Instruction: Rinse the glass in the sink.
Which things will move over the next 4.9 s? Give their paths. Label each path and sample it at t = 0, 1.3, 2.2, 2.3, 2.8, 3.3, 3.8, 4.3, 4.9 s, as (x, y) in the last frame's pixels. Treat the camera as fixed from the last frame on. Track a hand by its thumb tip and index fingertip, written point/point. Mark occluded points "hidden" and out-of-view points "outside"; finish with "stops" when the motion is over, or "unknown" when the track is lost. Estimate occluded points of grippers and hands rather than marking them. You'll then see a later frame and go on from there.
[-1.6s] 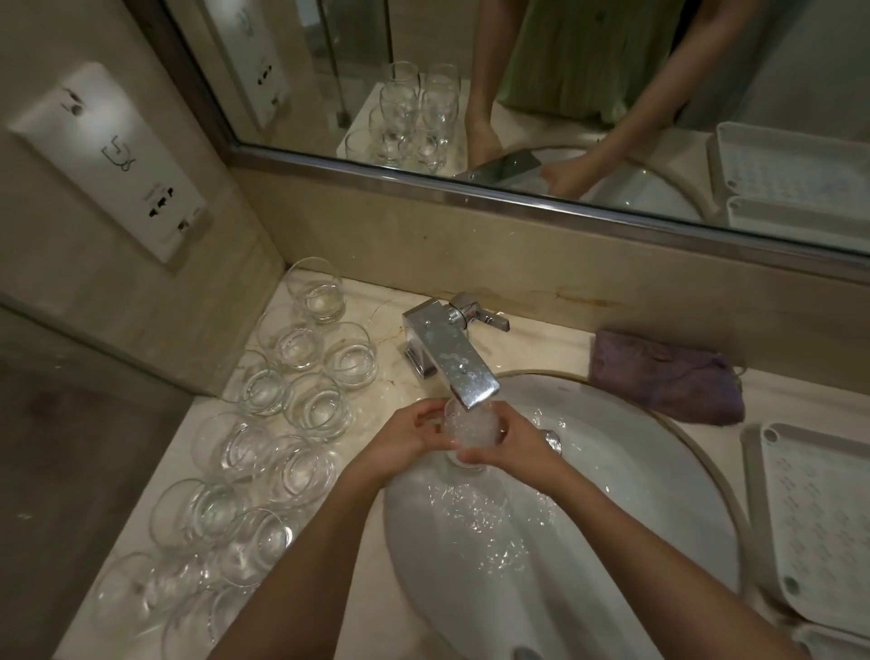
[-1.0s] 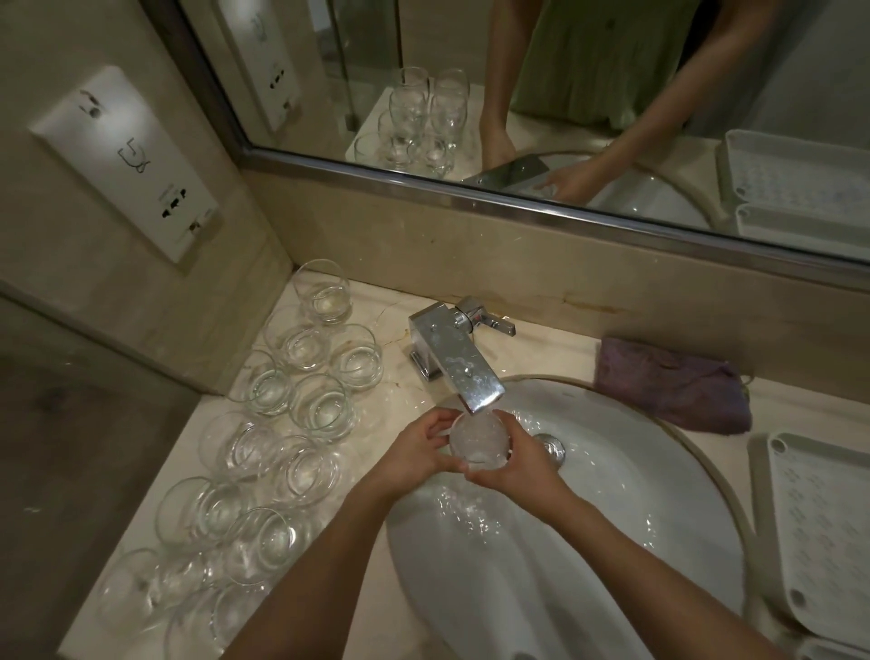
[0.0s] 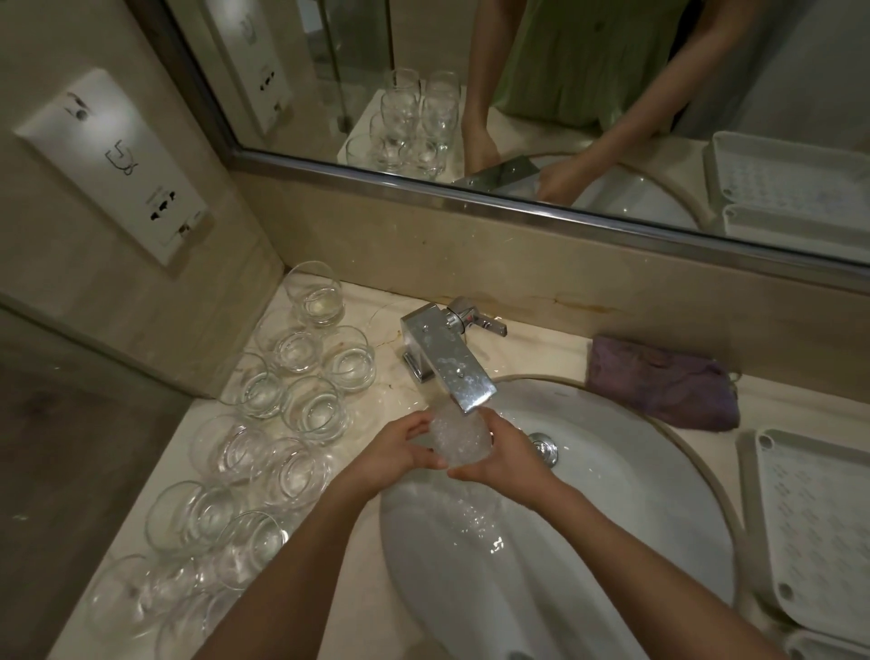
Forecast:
clear drinking glass: (461, 435) (470, 442) (516, 473) (526, 482) (595, 425) (541, 402) (376, 254) (361, 293) (367, 307)
left hand: (444, 467)/(448, 422) (456, 473)/(461, 422) (488, 504)/(498, 451) (495, 512)/(502, 456) (521, 478)/(531, 410) (456, 446)/(467, 384) (297, 331)/(301, 281) (317, 298)/(305, 249) (330, 306)/(305, 262)
right hand: (443, 471)/(458, 413) (453, 477)/(474, 412) (498, 517)/(518, 446) (516, 529)/(525, 449) (644, 465)/(589, 383) (545, 432)/(526, 329) (339, 277)/(388, 197) (356, 315)/(368, 257) (372, 333)/(374, 287)

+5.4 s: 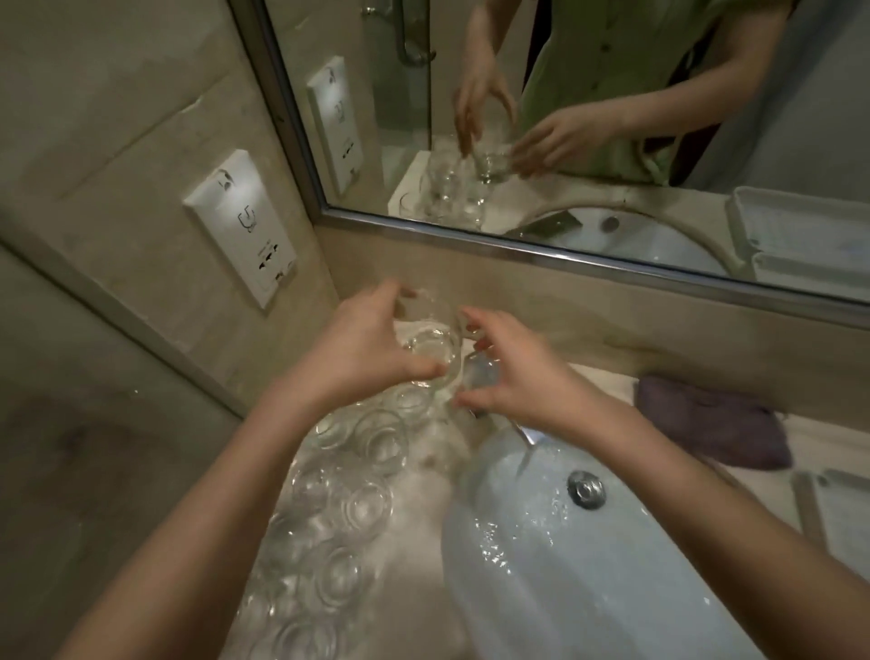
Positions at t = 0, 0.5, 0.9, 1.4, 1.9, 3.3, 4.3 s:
clear drinking glass: (428, 340) (528, 538) (532, 492) (532, 483) (532, 478) (535, 480) (534, 473)
left hand: (450, 370)/(423, 291) (531, 583)/(520, 478) (535, 530)/(523, 467) (533, 517)/(530, 465) (538, 509)/(540, 458) (535, 506)/(534, 455) (536, 500)/(524, 449)
right hand: (445, 401)/(455, 302) (513, 591)/(534, 509) (526, 537)/(537, 468) (526, 519)/(540, 467) (519, 513)/(536, 457) (517, 511)/(542, 459) (526, 500)/(547, 450)

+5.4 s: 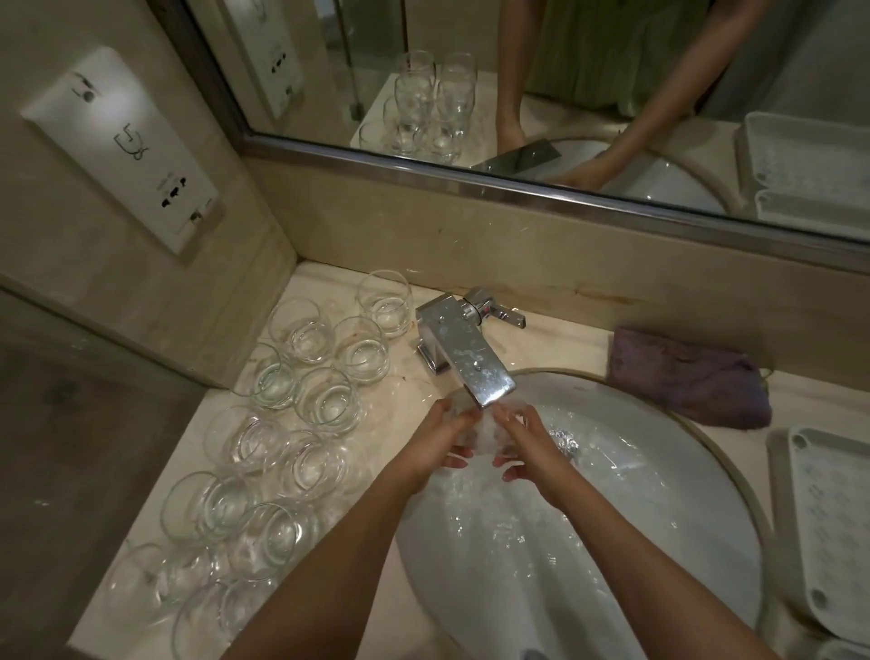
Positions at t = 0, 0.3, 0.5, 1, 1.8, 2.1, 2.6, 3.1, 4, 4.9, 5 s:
clear drinking glass: (484, 429) (493, 426) (492, 436) (489, 426) (500, 427) (493, 427) (490, 433) (491, 432) (478, 434) (473, 439) (474, 446)
left hand: (476, 406)/(467, 403) (481, 405)/(483, 408) (486, 422)/(477, 395) (507, 449)/(494, 400) (503, 454)/(490, 411) (507, 443)/(484, 402) (488, 428)/(474, 423) (486, 421)/(486, 428) (500, 477)/(472, 407) (489, 485)/(466, 423) (494, 485)/(465, 431)
right hand: (488, 408)/(498, 404) (486, 412)/(501, 405) (491, 414)/(482, 420) (470, 474)/(488, 416) (506, 427)/(510, 391) (514, 400)/(494, 422) (500, 412)/(498, 407) (497, 420)/(495, 410) (485, 461)/(491, 414) (475, 467)/(484, 415) (479, 464)/(481, 417)

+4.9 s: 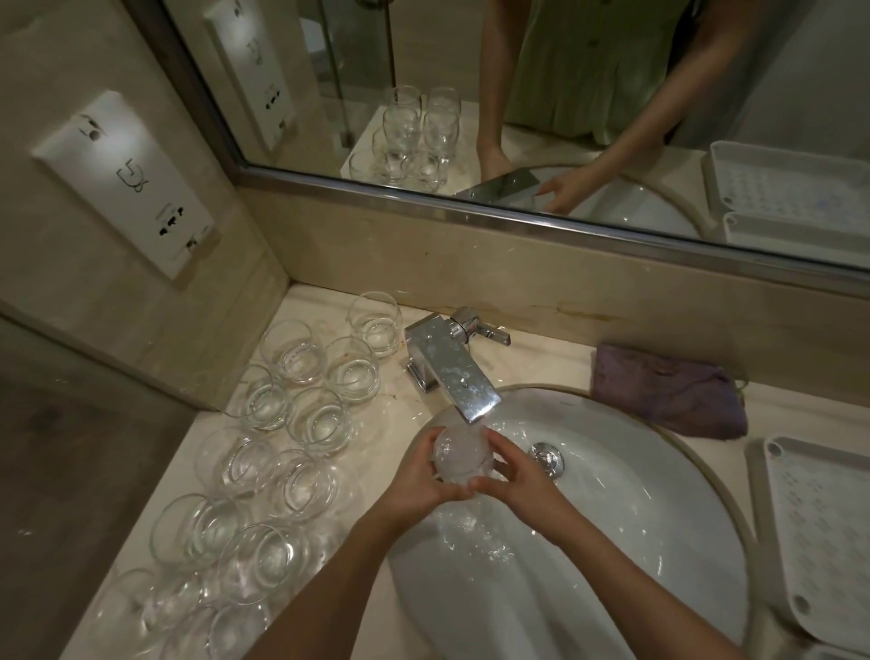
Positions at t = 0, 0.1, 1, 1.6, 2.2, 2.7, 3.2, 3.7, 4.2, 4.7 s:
clear drinking glass: (462, 455) (464, 462) (469, 453) (461, 456) (494, 481) (492, 444) (385, 365) (287, 266) (315, 292) (331, 305)
left hand: (479, 500)/(456, 439) (484, 500)/(454, 448) (490, 478)/(457, 426) (493, 489)/(453, 430) (478, 526)/(489, 431) (442, 447)/(525, 386) (402, 411)/(375, 300) (309, 283)/(260, 228) (333, 309)/(294, 266) (347, 325)/(316, 283)
right hand: (465, 483)/(472, 431) (468, 479)/(470, 433) (514, 457)/(506, 448) (512, 455)/(497, 449) (540, 472)/(520, 452) (534, 467)/(522, 399) (473, 392)/(442, 344) (359, 307)/(346, 276) (365, 317)/(355, 294) (391, 304)/(386, 279)

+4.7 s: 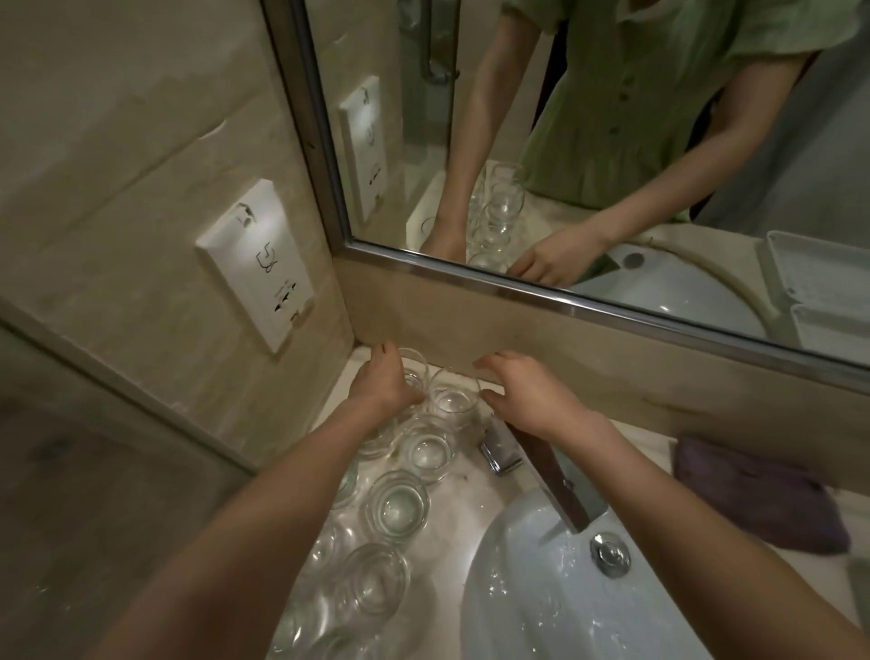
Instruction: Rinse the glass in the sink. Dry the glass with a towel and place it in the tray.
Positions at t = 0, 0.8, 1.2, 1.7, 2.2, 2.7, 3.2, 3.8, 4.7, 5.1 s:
clear drinking glass: outside outside outside outside outside outside outside outside (707, 633) (649, 630)
purple towel: (761, 494) (761, 494) (761, 494) (738, 490) (731, 507) (601, 629) outside outside outside outside
left hand: (424, 399)/(393, 352) (564, 441)/(561, 397) (689, 474)/(672, 423) (706, 530)/(687, 497) (691, 541)/(671, 501) (568, 659)/(547, 586) outside outside outside/(727, 601) (683, 640)/(657, 586)
right hand: (482, 387)/(473, 358) (587, 429)/(577, 435) (686, 484)/(688, 444) (713, 557)/(706, 493) (766, 507)/(741, 485) (623, 632)/(626, 606) outside outside (812, 657)/(813, 614) outside

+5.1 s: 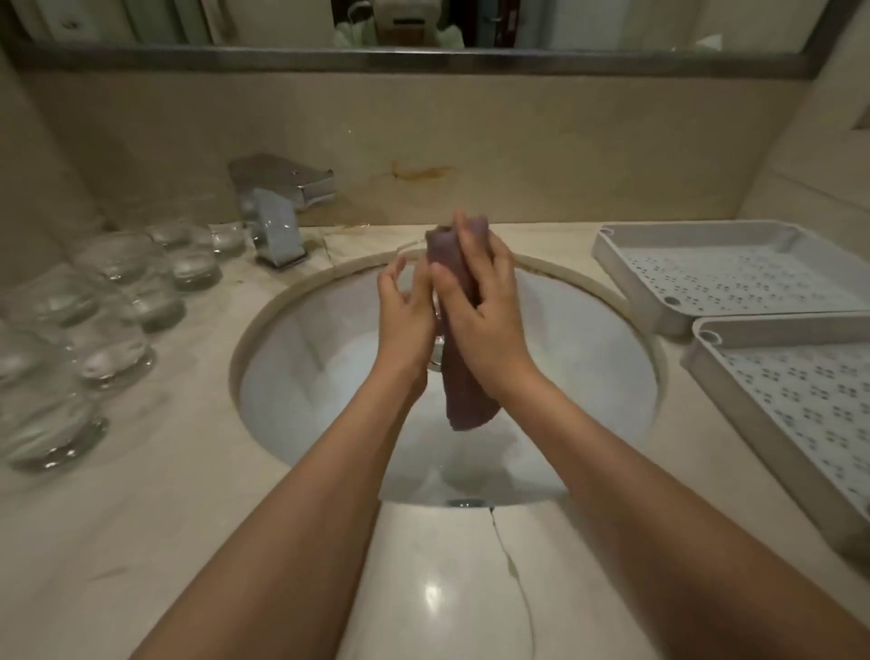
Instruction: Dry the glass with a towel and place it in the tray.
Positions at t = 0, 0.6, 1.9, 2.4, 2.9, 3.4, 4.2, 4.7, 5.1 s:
clear drinking glass: (426, 302) (432, 295) (426, 286) (462, 300) (455, 308) (414, 299) (430, 294) (437, 281) (453, 303)
purple towel: (464, 327) (475, 349) (460, 354) (492, 373) (480, 376) (450, 361) (463, 359) (472, 356) (485, 370)
left hand: (430, 258)/(417, 260) (440, 254)/(407, 246) (437, 254)/(411, 241) (503, 284)/(435, 246) (453, 276)/(445, 261) (410, 245)/(414, 258) (451, 262)/(431, 256) (427, 248)/(425, 247) (496, 281)/(444, 257)
right hand: (431, 260)/(453, 204) (449, 263)/(467, 215) (447, 263)/(471, 212) (508, 249)/(472, 267) (500, 259)/(463, 273) (423, 276)/(441, 228) (464, 258)/(475, 218) (471, 255)/(482, 214) (501, 253)/(466, 267)

